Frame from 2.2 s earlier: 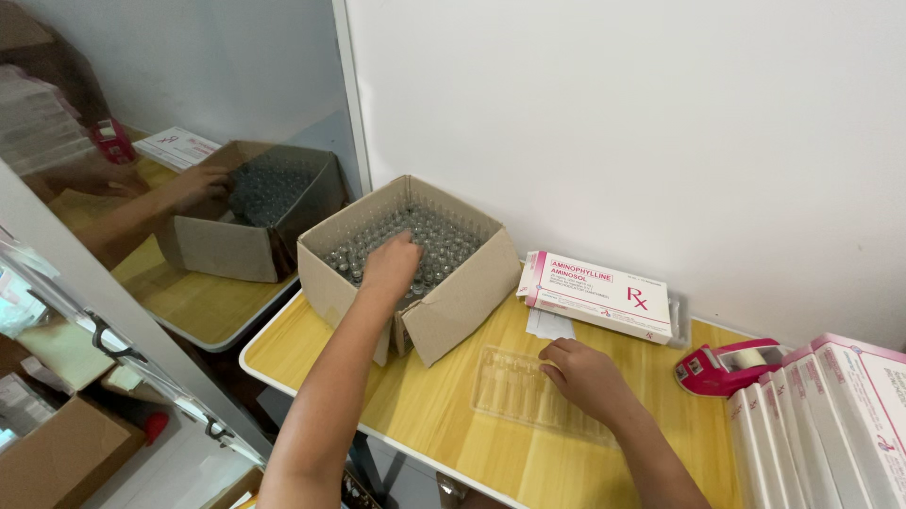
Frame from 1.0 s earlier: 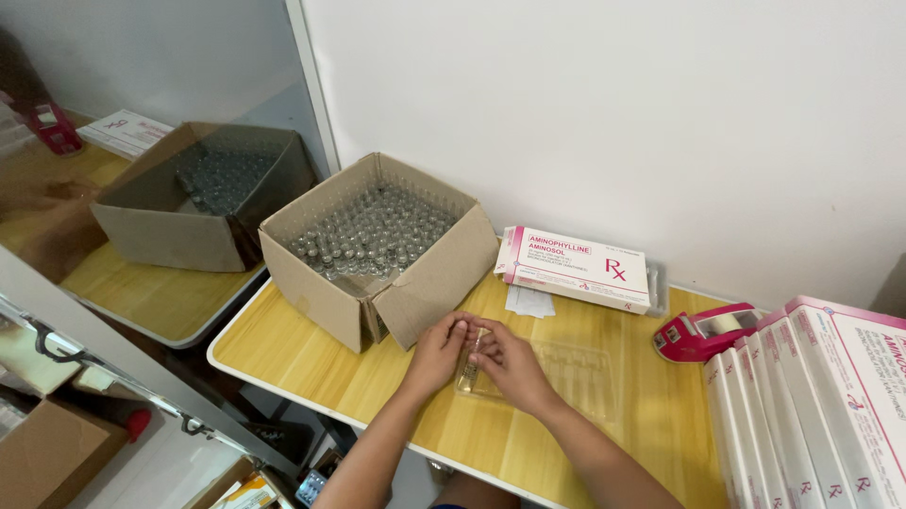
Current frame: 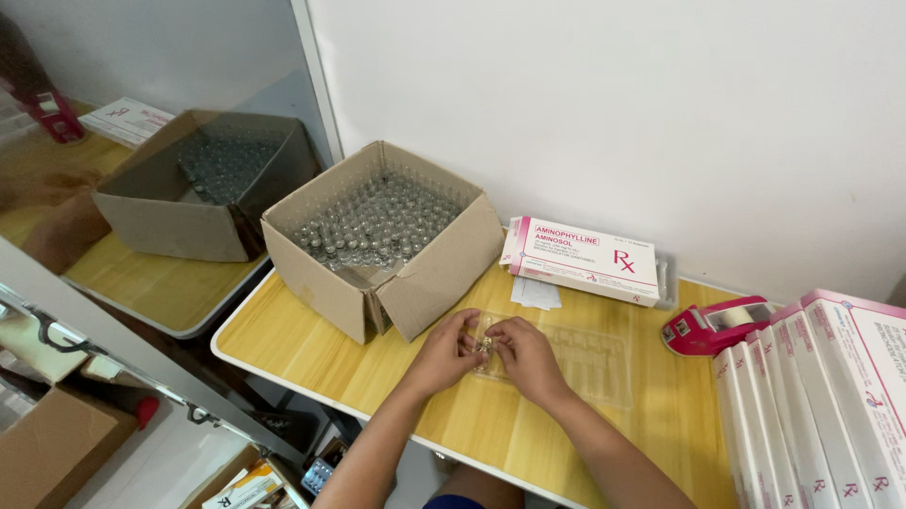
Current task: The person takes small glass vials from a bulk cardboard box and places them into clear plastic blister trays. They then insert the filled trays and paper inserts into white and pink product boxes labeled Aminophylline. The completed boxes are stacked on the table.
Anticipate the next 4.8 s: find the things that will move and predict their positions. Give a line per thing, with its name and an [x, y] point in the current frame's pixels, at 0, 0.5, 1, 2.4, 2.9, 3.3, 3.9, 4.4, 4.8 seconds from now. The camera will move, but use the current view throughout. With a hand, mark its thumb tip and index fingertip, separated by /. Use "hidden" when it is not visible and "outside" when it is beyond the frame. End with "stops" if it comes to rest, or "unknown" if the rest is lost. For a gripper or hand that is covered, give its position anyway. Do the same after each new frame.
small glass vial: hidden hidden hidden hidden hidden hidden [438, 221] [524, 335] [508, 354]
left hand: [485, 358]/[478, 312] [485, 357]/[480, 313] [395, 227]/[403, 225] [518, 304]/[509, 307] [414, 215]/[416, 211] [413, 238]/[412, 231] [432, 196]/[420, 198] [537, 302]/[516, 306] [519, 300]/[507, 306]
right hand: [498, 346]/[492, 333] [494, 347]/[490, 334] [492, 337]/[492, 324] [497, 350]/[504, 325] [496, 340]/[497, 326] [494, 336]/[494, 325] [517, 319]/[516, 310] [515, 329]/[516, 321] [510, 345]/[514, 316]

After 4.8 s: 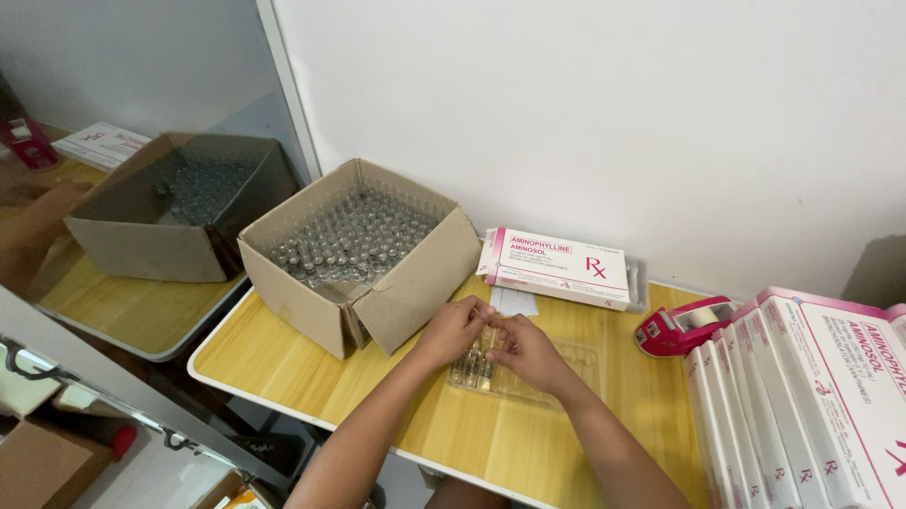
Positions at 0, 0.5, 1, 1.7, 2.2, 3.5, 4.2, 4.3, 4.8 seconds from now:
small glass vial: hidden hidden hidden [513, 336] [500, 375] stops
small glass vial: hidden hidden hidden hidden hidden [422, 282] [509, 365] [510, 368] [508, 385]
left hand: [495, 309]/[484, 316] [398, 245]/[399, 240] [353, 242]/[354, 245] [520, 307]/[502, 308] [503, 298]/[493, 298] [400, 251]/[398, 250] [517, 313]/[510, 313] [514, 315]/[505, 314] [422, 259]/[416, 255]
right hand: [488, 355]/[492, 326] [481, 345]/[480, 324] [481, 344]/[479, 329] [509, 328]/[511, 315] [507, 364]/[506, 337] [495, 334]/[495, 312] [512, 353]/[512, 335] [511, 361]/[511, 347] [504, 362]/[505, 343]

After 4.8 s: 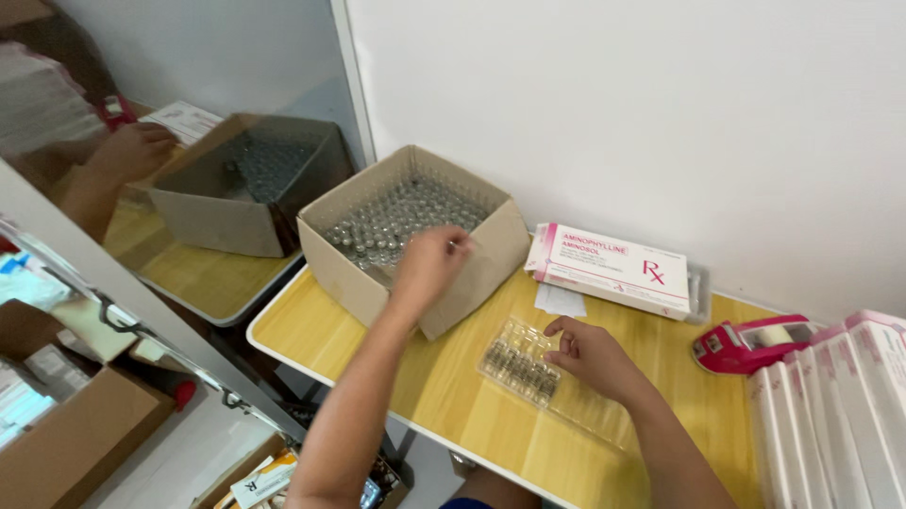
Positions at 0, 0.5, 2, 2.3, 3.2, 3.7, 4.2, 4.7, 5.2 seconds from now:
small glass vial: hidden hidden hidden hidden hidden [441, 209] [586, 330] [580, 397] [576, 396]
left hand: [471, 248]/[465, 243] [320, 216]/[323, 218] [560, 319]/[561, 316] [547, 298]/[546, 291] [317, 215]/[313, 212] [412, 190]/[410, 195] [582, 303]/[570, 313] [569, 305]/[555, 313] [554, 290]/[543, 291]
right hand: [545, 360]/[548, 341] [544, 347]/[547, 332] [554, 376]/[569, 355] [555, 364]/[574, 340] [553, 347]/[561, 328] [561, 321]/[563, 315] [566, 348]/[567, 343] [580, 386]/[584, 375] [567, 352]/[581, 336]

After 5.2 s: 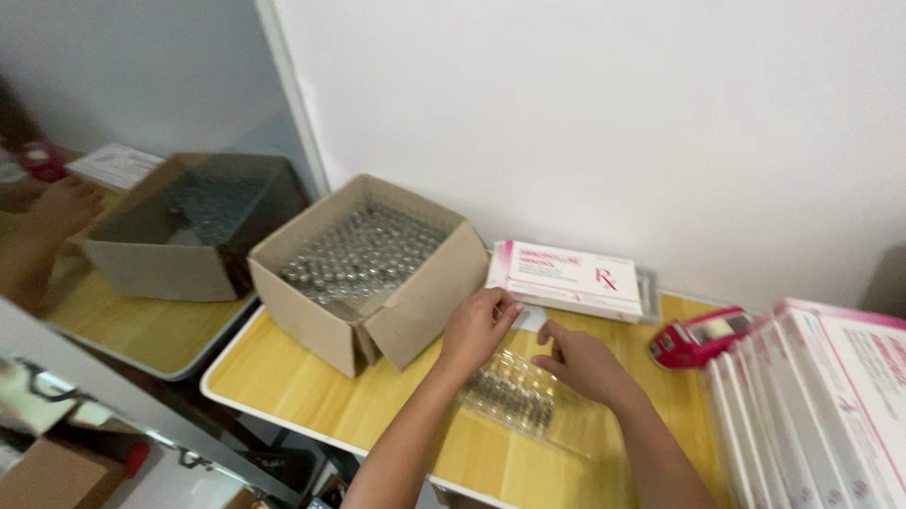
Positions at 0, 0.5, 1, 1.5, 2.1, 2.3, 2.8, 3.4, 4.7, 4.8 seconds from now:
small glass vial: hidden hidden [336, 249] [560, 376] [551, 411] stops
left hand: [514, 306]/[505, 308] [280, 258]/[280, 256] [322, 219]/[320, 218] [560, 332]/[552, 331] [539, 325]/[533, 325] [538, 326]/[532, 325] [502, 305]/[501, 300] [292, 257]/[295, 260] [555, 328]/[550, 318] [552, 329]/[546, 317]
right hand: [535, 365]/[547, 347] [525, 356]/[533, 352] [527, 347]/[531, 342] [554, 359]/[555, 361] [561, 396]/[550, 396] [557, 395]/[549, 390] [533, 374]/[539, 356] [534, 360]/[537, 349] [568, 378]/[568, 366] [566, 389]/[567, 378]

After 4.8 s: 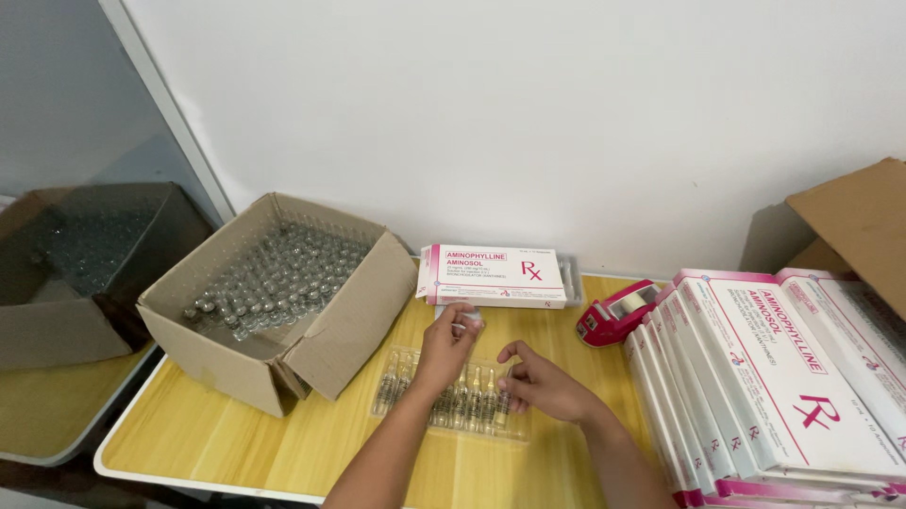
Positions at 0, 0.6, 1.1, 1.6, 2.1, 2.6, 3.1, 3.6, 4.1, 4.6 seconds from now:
clear plastic blister tray: [452, 393] [452, 393] [452, 393] [452, 393] [452, 393] [452, 393] [452, 393] [452, 393] [447, 392] [478, 401]
small glass vial: hidden hidden hidden hidden [268, 265] [453, 326] [497, 388] [506, 399] [521, 408] [521, 408]
left hand: [481, 324]/[475, 313] [475, 315]/[465, 297] [327, 318]/[291, 310] [333, 314]/[306, 303] [367, 297]/[334, 290] [502, 336]/[498, 317] [487, 331]/[490, 330] [491, 331]/[492, 332] [493, 341]/[491, 339] [453, 335]/[446, 317]
right hand: [501, 382]/[502, 370] [492, 375]/[496, 353] [351, 266]/[347, 256] [353, 269]/[352, 269] [395, 238]/[395, 231] [532, 311]/[528, 307] [511, 363]/[501, 365] [506, 393]/[500, 365] [496, 431]/[489, 375] [509, 435]/[497, 360]

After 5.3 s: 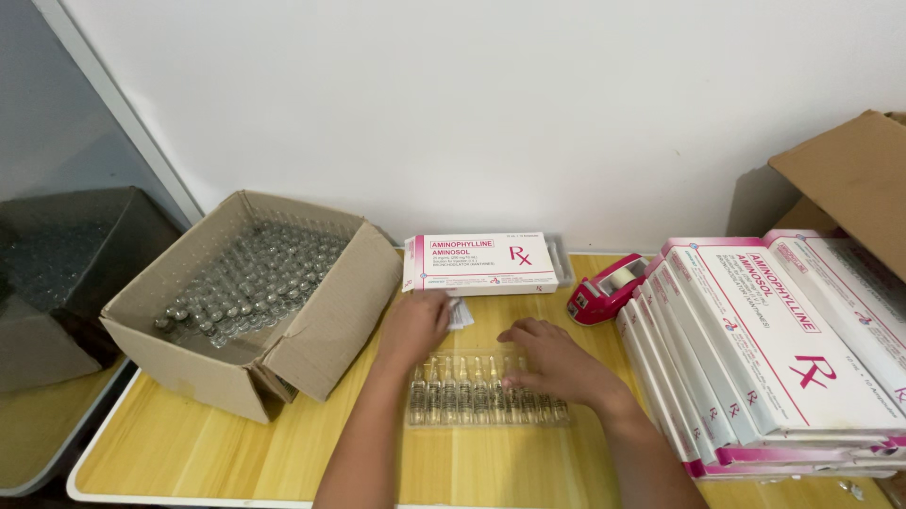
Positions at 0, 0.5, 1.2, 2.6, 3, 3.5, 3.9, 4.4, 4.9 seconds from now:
clear plastic blister tray: [487, 389] [485, 391] [485, 391] [506, 379] [525, 339] [549, 367] [548, 371] [530, 385] [532, 385]
folded white paper insert: [456, 312] [465, 297] [477, 315] [485, 382] [504, 344] [518, 372] [517, 382] [511, 399] [511, 398]
white and pink Aminophylline box: [484, 262] [484, 262] [484, 262] [453, 273] [369, 442] [369, 428] stops
left hand: [447, 304]/[444, 307] [429, 286]/[433, 291] [448, 290]/[461, 300] [420, 341]/[418, 322] [471, 480]/[469, 473] [467, 453]/[481, 427] [464, 460]/[479, 439] [435, 368]/[437, 369] [455, 354]/[430, 368]
right hand: [502, 386]/[502, 337] [490, 336]/[499, 297] [505, 326]/[507, 314] [507, 422]/[474, 371] [513, 384]/[495, 327] [542, 413]/[509, 360] [548, 421]/[507, 369] [548, 438]/[497, 387] [549, 437]/[499, 387]

